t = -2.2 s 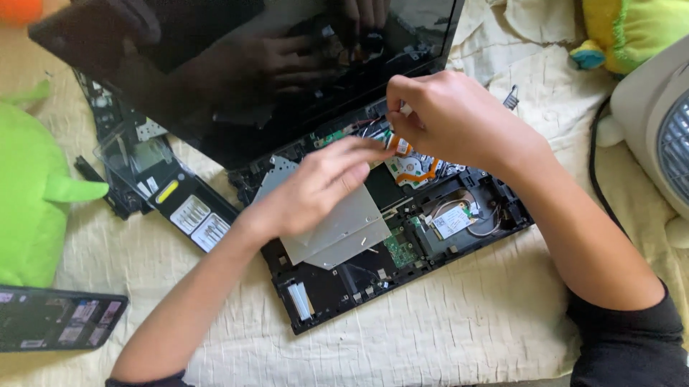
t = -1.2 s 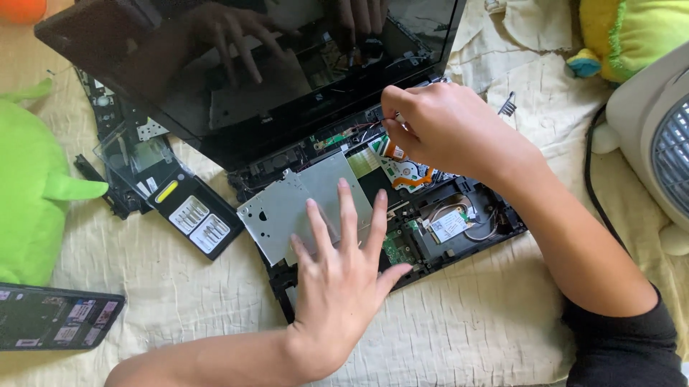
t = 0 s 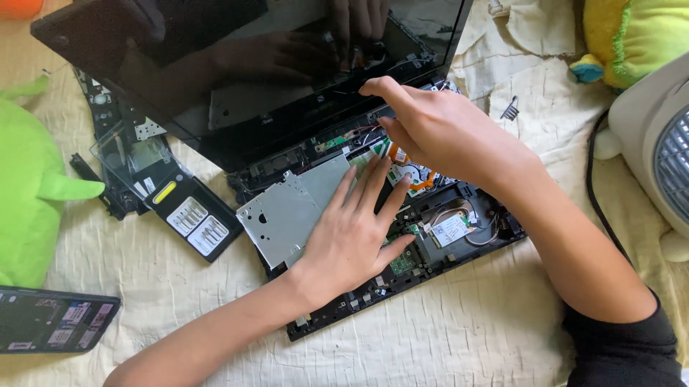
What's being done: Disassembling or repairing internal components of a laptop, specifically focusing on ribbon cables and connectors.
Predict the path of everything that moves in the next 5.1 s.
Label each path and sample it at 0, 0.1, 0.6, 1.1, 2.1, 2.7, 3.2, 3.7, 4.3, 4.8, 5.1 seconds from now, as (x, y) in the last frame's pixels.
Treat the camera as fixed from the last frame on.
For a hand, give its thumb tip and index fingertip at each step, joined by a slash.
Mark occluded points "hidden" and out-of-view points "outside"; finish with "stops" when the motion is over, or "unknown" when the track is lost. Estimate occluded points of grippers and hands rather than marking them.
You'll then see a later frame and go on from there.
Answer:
right hand: (387, 122)/(368, 92) (391, 124)/(370, 95) (378, 126)/(359, 108) (380, 129)/(361, 112) (379, 135)/(359, 118) (382, 133)/(363, 117) (383, 135)/(363, 117) (366, 137)/(374, 118) (377, 136)/(362, 120) (367, 135)/(364, 117) (383, 134)/(361, 118)

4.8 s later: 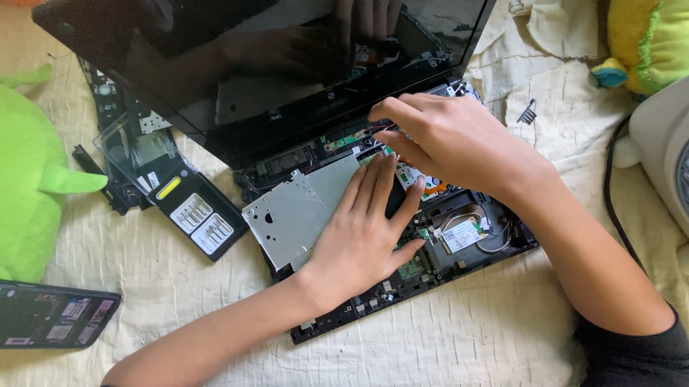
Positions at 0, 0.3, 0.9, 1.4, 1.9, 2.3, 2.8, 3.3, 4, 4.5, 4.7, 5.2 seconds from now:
right hand: (379, 136)/(377, 118) (395, 136)/(373, 118) (404, 143)/(386, 127) (391, 149)/(401, 148) (391, 160)/(424, 169) (410, 163)/(389, 148) (396, 162)/(391, 149) (391, 163)/(396, 146) (408, 165)/(393, 153) (399, 160)/(396, 152) stops

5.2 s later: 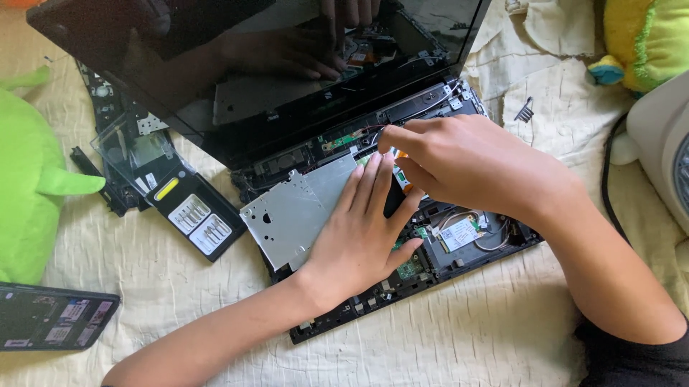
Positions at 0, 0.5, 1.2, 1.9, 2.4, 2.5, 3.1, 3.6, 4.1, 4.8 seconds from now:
left hand: (423, 239)/(422, 178) (424, 239)/(420, 183) (423, 239)/(419, 182) (422, 238)/(408, 185) (423, 240)/(401, 183) (423, 241)/(401, 181) (423, 240)/(401, 189) stops
right hand: (396, 157)/(392, 152) (407, 170)/(404, 162) (397, 169)/(395, 162) (406, 175)/(400, 170) (401, 174)/(401, 170) (400, 176)/(394, 170) (406, 175)/(410, 174) (408, 164)/(416, 170) (409, 173)/(408, 167) (403, 177)/(412, 175)

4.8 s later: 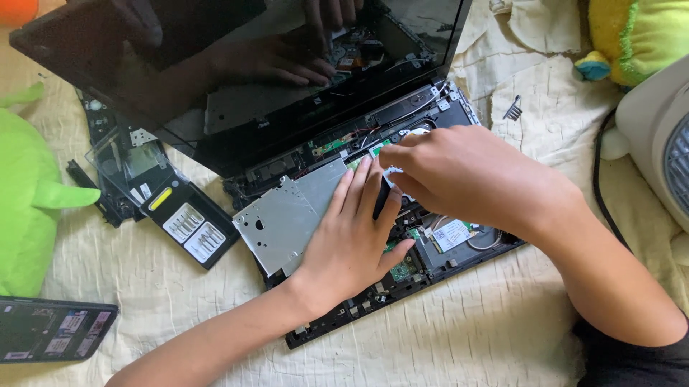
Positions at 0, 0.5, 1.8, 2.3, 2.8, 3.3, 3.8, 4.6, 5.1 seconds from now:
silver precision screwdriver: hidden hidden hidden (469, 163) (447, 169) (447, 175) (448, 172) (442, 183) (451, 182)
left hand: (416, 241)/(394, 188) (414, 239)/(404, 189) (410, 240)/(402, 189) (414, 238)/(409, 187) stops
right hand: (391, 180)/(400, 177) (400, 176)/(400, 164) (395, 172)/(391, 156) (459, 167)/(456, 157) (435, 167)/(432, 161) (432, 172)/(429, 161) (430, 175)/(440, 139) (442, 174)/(429, 157) (432, 180)/(430, 165)

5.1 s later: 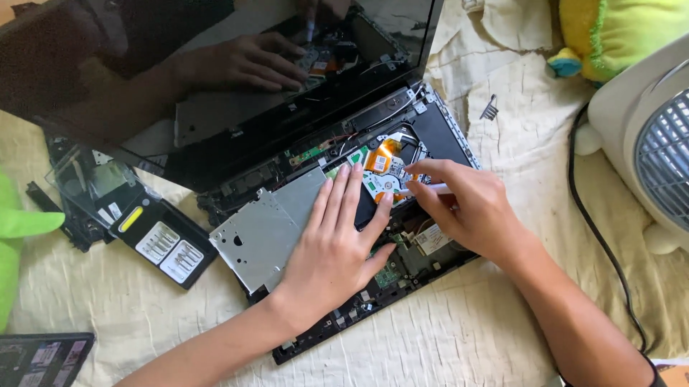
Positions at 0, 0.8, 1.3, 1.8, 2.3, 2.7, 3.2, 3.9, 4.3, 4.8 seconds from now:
right hand: (414, 188)/(412, 173) (414, 195)/(410, 169) (417, 195)/(410, 176) (425, 191)/(418, 180) (424, 190)/(421, 173) (427, 189)/(418, 182) (423, 192)/(432, 160) (420, 198)/(422, 173) (424, 191)/(430, 170) (423, 196)/(420, 174)

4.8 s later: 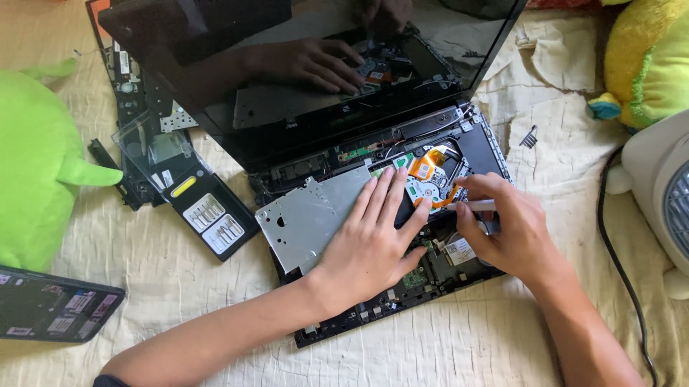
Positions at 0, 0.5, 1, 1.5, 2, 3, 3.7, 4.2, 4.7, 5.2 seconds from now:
silver precision screwdriver: (476, 205) (475, 212) (467, 212) (463, 210) stops
left hand: (426, 247)/(427, 200) (428, 246)/(425, 188) (428, 246)/(425, 188) (427, 246)/(425, 187) (428, 248)/(425, 187) (427, 246)/(418, 185) stops
right hand: (461, 205)/(462, 183) (468, 200)/(467, 196) (452, 204)/(454, 195) (449, 208)/(450, 192) stops

